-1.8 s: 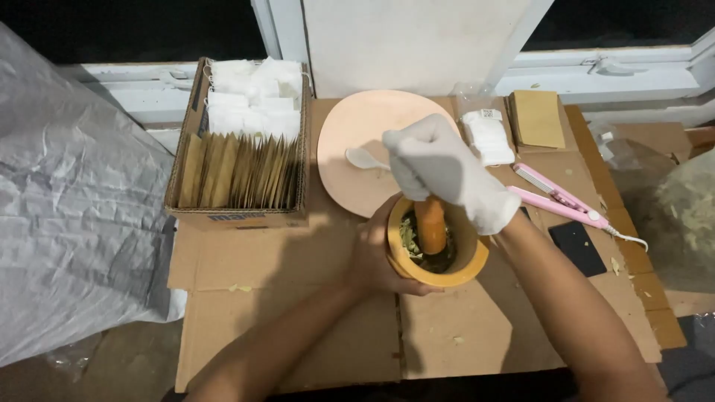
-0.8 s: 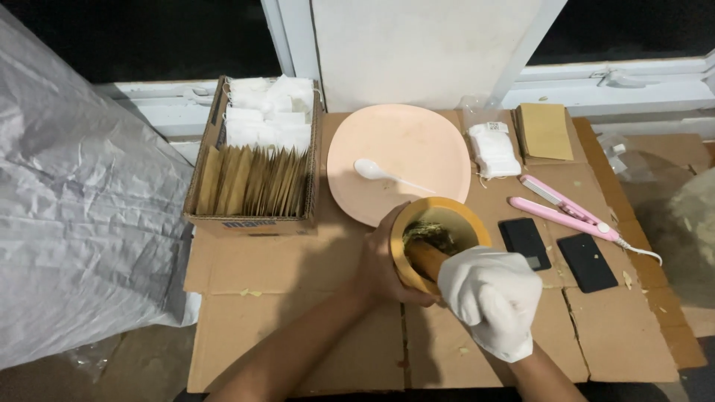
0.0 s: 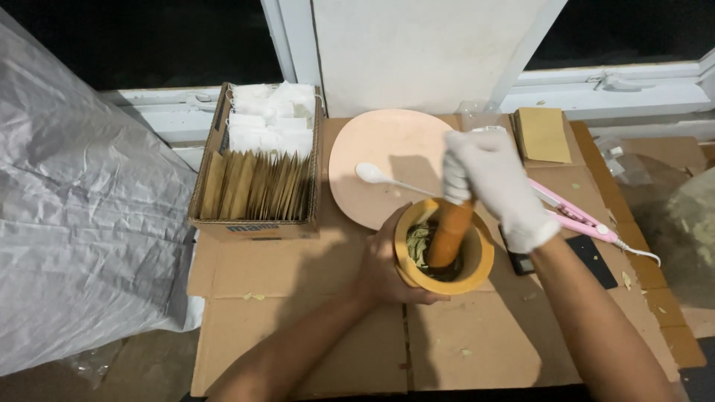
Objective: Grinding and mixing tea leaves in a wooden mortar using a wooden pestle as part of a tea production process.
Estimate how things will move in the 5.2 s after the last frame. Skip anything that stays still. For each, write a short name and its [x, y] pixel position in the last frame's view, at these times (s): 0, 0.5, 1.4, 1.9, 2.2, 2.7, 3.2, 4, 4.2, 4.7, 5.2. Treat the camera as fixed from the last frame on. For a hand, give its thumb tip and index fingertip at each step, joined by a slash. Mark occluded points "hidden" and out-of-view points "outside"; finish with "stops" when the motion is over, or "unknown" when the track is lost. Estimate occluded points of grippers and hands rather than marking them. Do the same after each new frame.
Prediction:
wooden pestle: [454, 220] [438, 270] [466, 257] [464, 241] [463, 232] [433, 261] [435, 226] [441, 227] [442, 227] [473, 237] [461, 272]
left hand: [454, 296]/[410, 201] [443, 293]/[413, 212] [450, 297]/[407, 207] [445, 296]/[410, 228] [451, 296]/[408, 206] [444, 297]/[404, 212] [447, 299]/[403, 206] [442, 295]/[412, 217] [461, 298]/[417, 202] [455, 299]/[410, 204] [452, 303]/[414, 213]
right hand: [437, 136]/[465, 182] [453, 285]/[456, 333] [525, 221]/[536, 267] [391, 216]/[418, 246] [498, 153]/[510, 203] [435, 290]/[456, 328] [401, 162]/[417, 182] [392, 211]/[414, 247] [412, 149]/[417, 183] [501, 156]/[517, 200] [532, 279]/[522, 313]

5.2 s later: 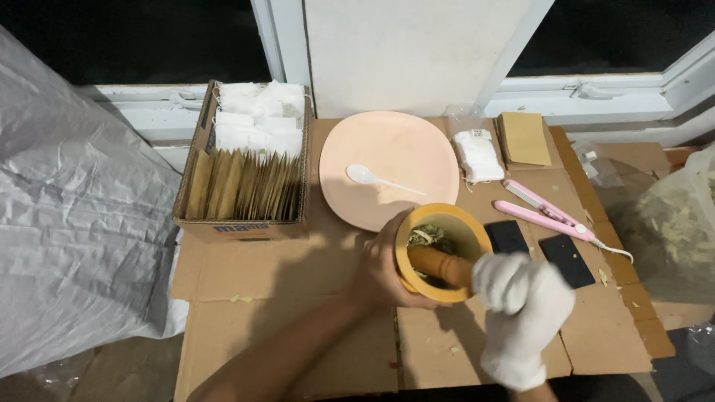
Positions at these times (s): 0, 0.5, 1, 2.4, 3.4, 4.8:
wooden pestle: [456, 270] [462, 250] [467, 232] [455, 282] [410, 232] [454, 288]
wooden mortar: [442, 254] [437, 248] [440, 248] [446, 255] [426, 264] [435, 269]
left hand: [445, 302]/[407, 212] [444, 289]/[411, 225] [451, 295]/[401, 204] [474, 291]/[411, 226] [456, 313]/[423, 237] [447, 315]/[393, 214]
right hand: [525, 275]/[515, 309] [372, 174]/[399, 204] [505, 152]/[512, 199] [481, 259]/[494, 324] [425, 174]/[424, 184] [504, 286]/[517, 338]

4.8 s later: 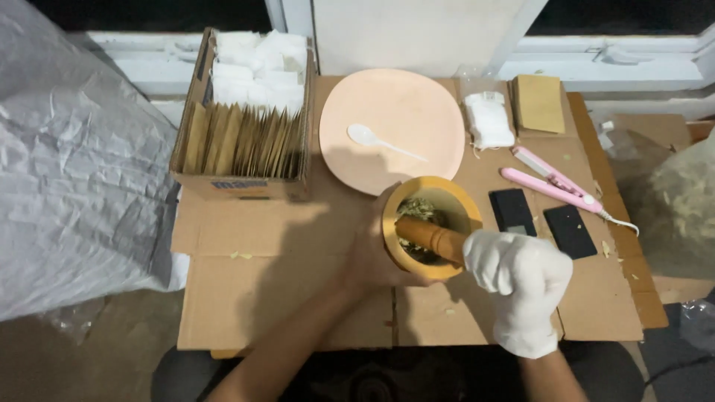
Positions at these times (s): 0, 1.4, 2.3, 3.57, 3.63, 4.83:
wooden pestle: [449, 245] [434, 248] [451, 235] [439, 235] [429, 239] hidden
wooden mortar: [431, 227] [430, 222] [428, 222] [430, 220] [429, 220] [432, 209]
left hand: [440, 272]/[392, 169] [447, 270]/[399, 182] [455, 259]/[395, 187] [444, 270]/[390, 183] [443, 260]/[389, 185] [412, 219]/[387, 201]
right hand: [500, 242]/[509, 295] [464, 208]/[464, 256] [534, 181]/[520, 226] [514, 223]/[513, 249] [466, 237]/[454, 277] [371, 187]/[382, 218]

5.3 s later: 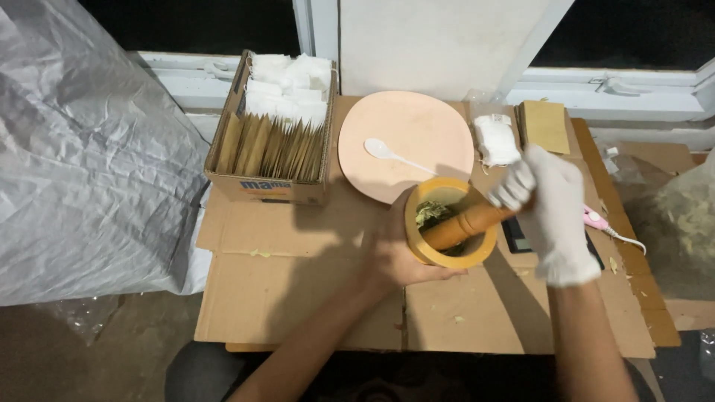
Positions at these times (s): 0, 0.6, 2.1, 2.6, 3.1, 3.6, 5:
wooden pestle: [474, 220] hidden [472, 214] [435, 225] [454, 200] [458, 226] [451, 197]
left hand: [464, 268]/[420, 189] [463, 248]/[414, 189] [473, 254]/[423, 185] [458, 244]/[416, 187] [469, 256]/[417, 194] [466, 263]/[416, 192] [471, 255]/[413, 189]
right hand: [518, 160]/[535, 189] [409, 200]/[426, 230] [511, 140]/[521, 185] [430, 233]/[430, 258] [473, 124]/[473, 162] [452, 189]/[444, 223] [499, 146]/[467, 190]

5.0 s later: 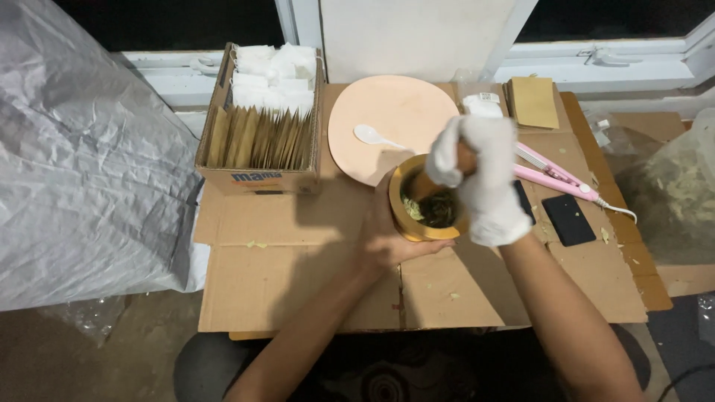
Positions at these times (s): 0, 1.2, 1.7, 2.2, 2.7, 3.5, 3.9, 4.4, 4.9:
wooden pestle: [437, 175] [456, 181] [456, 186] [440, 178] [439, 176] [449, 193] [447, 204] [444, 207] [455, 206]
right hand: [480, 121]/[452, 167] [499, 121]/[473, 165] [483, 123]/[462, 166] [482, 118]/[455, 163] [485, 116]/[457, 159] [493, 137]/[463, 182] [495, 157]/[467, 195] [471, 162]/[450, 203] [504, 166]/[479, 204]

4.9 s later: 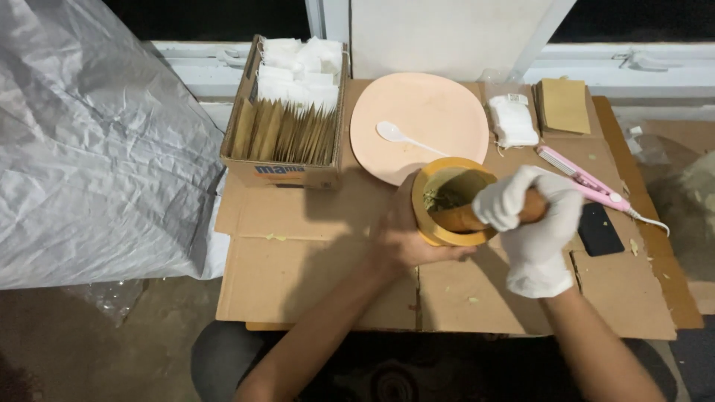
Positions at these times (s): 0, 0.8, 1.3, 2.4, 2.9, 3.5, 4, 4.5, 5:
wooden pestle: [483, 214] [464, 197] [468, 187] [467, 186] [457, 190] [472, 197] [466, 204] [484, 201] [494, 214]
wooden mortar: [456, 203] [458, 203] [456, 201] [455, 202] [450, 210] [455, 209] [451, 216] [452, 219] [455, 221]
left hand: [480, 240]/[424, 172] [487, 239]/[430, 173] [489, 238]/[435, 172] [487, 242]/[431, 174] [453, 255]/[416, 169] [464, 264]/[431, 169] [456, 265]/[426, 170] [452, 271]/[423, 169] [443, 278]/[424, 182]
right hand: [537, 176]/[508, 213] [487, 152]/[465, 193] [503, 140]/[470, 162] [503, 135]/[478, 168] [489, 134]/[464, 170] [517, 141]/[486, 178] [509, 152]/[476, 187] [533, 149]/[493, 186] [567, 161]/[517, 196]

